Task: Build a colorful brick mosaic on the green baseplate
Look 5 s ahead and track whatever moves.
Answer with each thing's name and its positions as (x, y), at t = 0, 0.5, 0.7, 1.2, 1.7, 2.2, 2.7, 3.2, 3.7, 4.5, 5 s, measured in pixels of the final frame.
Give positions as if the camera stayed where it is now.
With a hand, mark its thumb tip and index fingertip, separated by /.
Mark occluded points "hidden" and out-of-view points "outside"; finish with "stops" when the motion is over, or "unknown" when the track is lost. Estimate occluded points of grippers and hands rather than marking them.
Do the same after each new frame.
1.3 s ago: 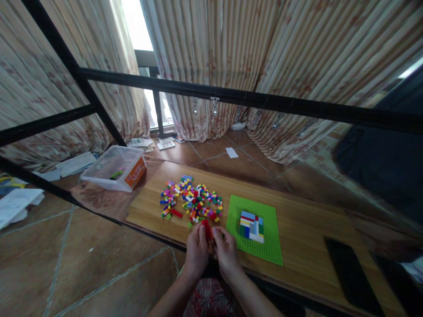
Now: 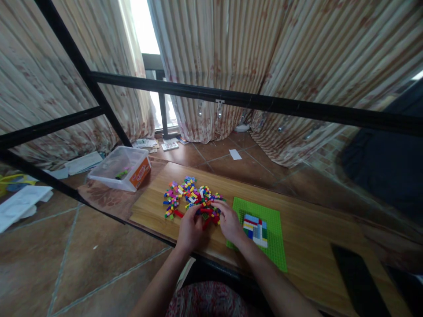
long red brick: (207, 223) (207, 223) (205, 226) (212, 228) (284, 238) (279, 230) (263, 219) (261, 221) stops
long red brick: (179, 214) (182, 218) (181, 216) (191, 222) (203, 230) (217, 238) (234, 261) (232, 261) (231, 260) (237, 257) (235, 259)
left hand: (199, 217)/(203, 206) (182, 223)/(183, 214) (183, 222)/(184, 214) (181, 218)/(185, 211) (182, 210)/(183, 211) (215, 241)/(209, 237) (230, 264)/(227, 260) (228, 265)/(226, 262) (228, 264)/(225, 261) (234, 259)/(230, 257) (234, 262)/(229, 261)
right hand: (222, 216)/(209, 205) (215, 216)/(205, 206) (208, 227)/(201, 225) (213, 230)/(210, 229) (284, 241)/(279, 235) (283, 233)/(276, 233) (269, 223)/(264, 219) (262, 226)/(259, 220) (256, 225)/(257, 218) stops

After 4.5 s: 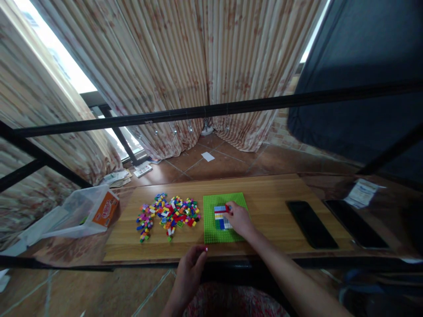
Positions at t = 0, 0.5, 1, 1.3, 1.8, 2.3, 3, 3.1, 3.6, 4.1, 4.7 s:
long red brick: (205, 249) (203, 252) (208, 245) (215, 243) (240, 227) (237, 210) (227, 215) stops
left hand: (207, 253)/(208, 253) (207, 255)/(207, 257) (209, 248)/(209, 249) (216, 246)/(216, 247) (223, 231)/(219, 224) (224, 230)/(218, 210) (222, 232)/(223, 214) stops
right hand: (226, 214)/(225, 207) (226, 217)/(223, 208) (225, 215)/(224, 206) (223, 234)/(218, 227) (242, 220)/(239, 216) (242, 211)/(243, 211) (228, 219)/(230, 222) (228, 220)/(229, 223) (229, 218)/(229, 218) (228, 218)/(227, 217) (230, 217)/(229, 221)

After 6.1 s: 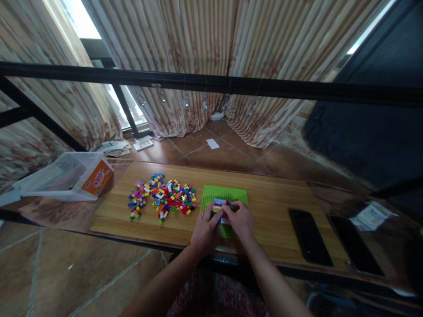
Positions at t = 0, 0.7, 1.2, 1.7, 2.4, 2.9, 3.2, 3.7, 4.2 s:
orange brick: hidden hidden hidden hidden hidden (228, 222) (234, 202) (230, 202) (230, 202)
left hand: (216, 228)/(223, 211) (217, 229)/(224, 212) (206, 226)/(208, 211) (160, 212)/(156, 209) (165, 210)/(165, 207) (224, 224)/(230, 221) (217, 206)/(221, 200) (228, 200)/(229, 204) (226, 201)/(228, 203)
right hand: (225, 205)/(230, 205) (223, 208)/(230, 206) (223, 212)/(231, 205) (233, 220)/(234, 214) (241, 223)/(239, 220) (231, 226)/(225, 219) (236, 205)/(232, 202) (231, 204)/(228, 203) (231, 206)/(229, 205)

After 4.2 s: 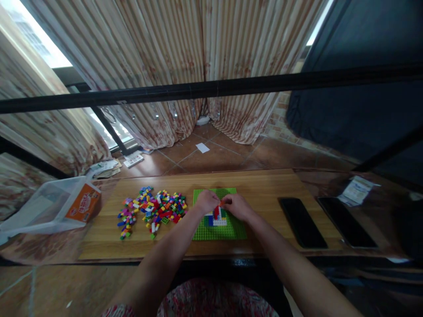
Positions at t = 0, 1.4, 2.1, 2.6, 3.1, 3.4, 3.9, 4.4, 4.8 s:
left hand: (217, 203)/(220, 204) (96, 234)/(92, 227) (114, 206)/(118, 199) (124, 205)/(135, 203) (119, 221)/(121, 215) (144, 226)/(137, 220) (145, 196)/(141, 190) (154, 187)/(153, 186) (150, 192)/(151, 192)
right hand: (222, 207)/(220, 206) (239, 218)/(237, 211) stops

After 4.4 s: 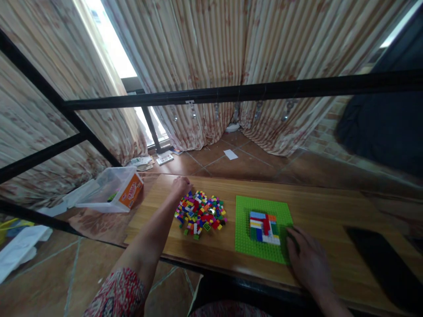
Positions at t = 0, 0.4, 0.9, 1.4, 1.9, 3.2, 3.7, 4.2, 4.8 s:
light blue brick: hidden hidden hidden (220, 220) (268, 266) (273, 221) stops
left hand: (191, 185)/(190, 185) (188, 189)/(189, 190) (190, 193)/(189, 193) (220, 225)/(221, 217) (269, 269)/(264, 258) unknown
right hand: (289, 241)/(287, 231) (289, 240)/(287, 231) (289, 240)/(287, 230) (294, 238)/(290, 229) (273, 275)/(264, 261) (276, 224)/(270, 220) (274, 222)/(271, 217) (275, 223)/(270, 217) (281, 219)/(277, 213)

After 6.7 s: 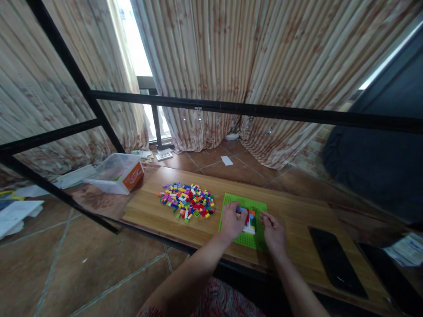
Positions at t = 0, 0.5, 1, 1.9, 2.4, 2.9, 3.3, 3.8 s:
left hand: (245, 213)/(242, 206) (175, 215)/(178, 205) (173, 212)/(176, 201) (174, 208)/(174, 199) stops
right hand: (265, 217)/(261, 214) (221, 223)/(217, 217) (208, 218)/(205, 215) (199, 218)/(197, 217) (255, 227)/(252, 227) (254, 219)/(252, 220) (255, 217)/(254, 220) (251, 218)/(252, 220)

